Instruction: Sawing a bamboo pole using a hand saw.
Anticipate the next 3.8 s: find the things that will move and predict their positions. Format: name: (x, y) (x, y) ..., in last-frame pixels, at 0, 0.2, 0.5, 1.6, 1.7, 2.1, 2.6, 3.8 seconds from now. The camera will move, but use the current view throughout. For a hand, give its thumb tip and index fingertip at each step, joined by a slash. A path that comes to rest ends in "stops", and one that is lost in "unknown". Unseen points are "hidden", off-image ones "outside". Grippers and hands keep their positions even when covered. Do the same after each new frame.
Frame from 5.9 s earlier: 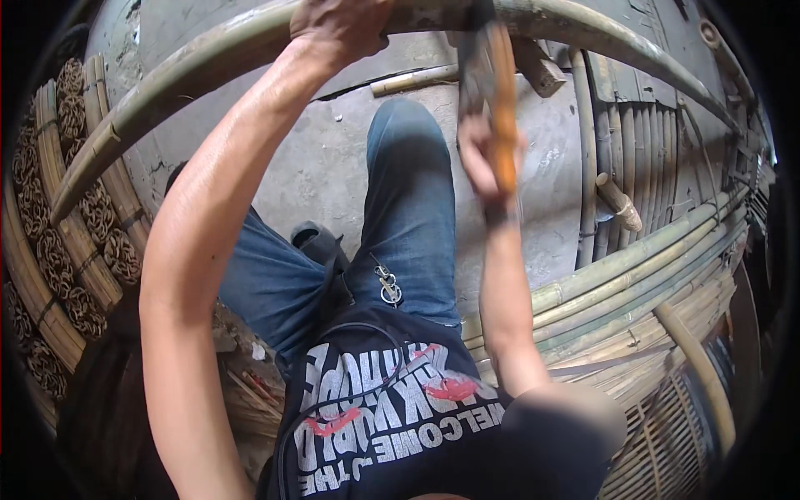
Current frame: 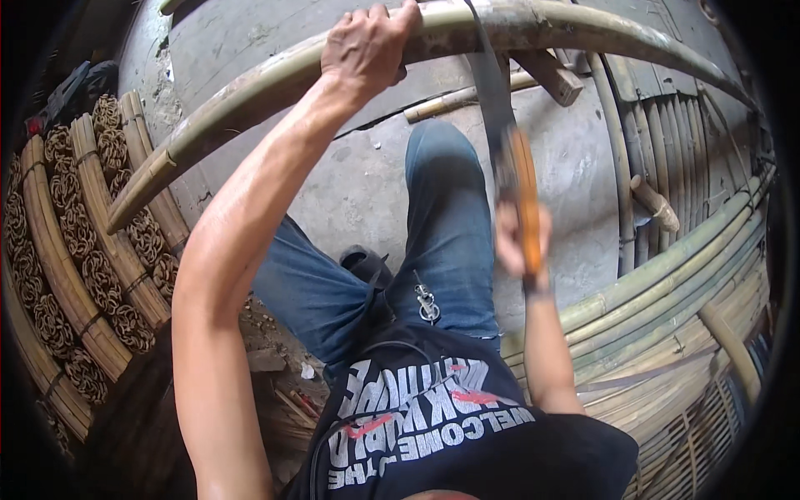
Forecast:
hand saw with orange handle: (504, 131) (487, 102) (477, 26) (476, 34) (488, 97) (479, 125) (546, 243) (574, 211)
long bamboo pole: (625, 41) (629, 47) (644, 49) (631, 47) (632, 47) (624, 43) stops
short bamboo section: (262, 90) (271, 94) (284, 86) (302, 91) (290, 95) (276, 103) (264, 78) (269, 102)
thin split bamboo strip: hidden hidden hidden (284, 99) (281, 103) (270, 118) (262, 85) (282, 167)
left hand: (393, 59)/(407, 9) (393, 66)/(407, 17) (394, 71)/(402, 18) (403, 72)/(404, 23) (402, 74)/(401, 26) (385, 83)/(381, 36) (370, 38)/outside (368, 135)/(347, 120)
right hand: (511, 202)/(500, 201) (497, 190)/(491, 193) (473, 152)/(487, 157) (480, 144)/(493, 147) (487, 209)/(500, 211) (496, 224)/(504, 223) (556, 342)/(567, 341) (360, 85)/(342, 50)

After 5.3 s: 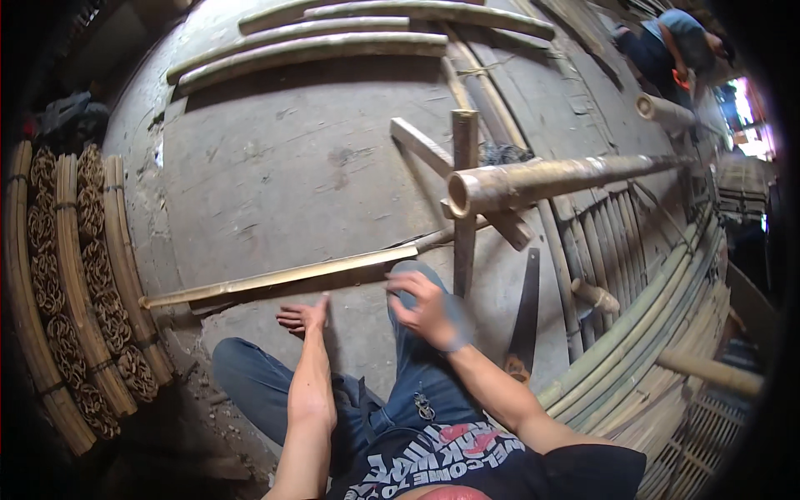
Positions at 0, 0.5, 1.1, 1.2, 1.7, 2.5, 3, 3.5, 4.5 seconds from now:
long bamboo pole: (575, 175) (589, 172) (531, 177) (499, 176) (439, 195) (492, 187) (502, 167) (474, 173) (411, 190)
left hand: (319, 290)/(276, 308) (480, 199)/(437, 166) (244, 228)/(247, 207) (151, 257)/(161, 238) (86, 324)/(95, 315) (227, 277)/(181, 244) (246, 262)/(242, 229) (190, 290)/(179, 261) (291, 445)/(267, 444)
right hand: (395, 294)/(391, 282) (514, 337)/(515, 331) (479, 323)/(479, 314) (478, 314)/(480, 303) (504, 237)/(489, 224) (422, 282)/(459, 260) (414, 237)/(428, 215) (399, 301)/(415, 271) (315, 275)/(308, 265)

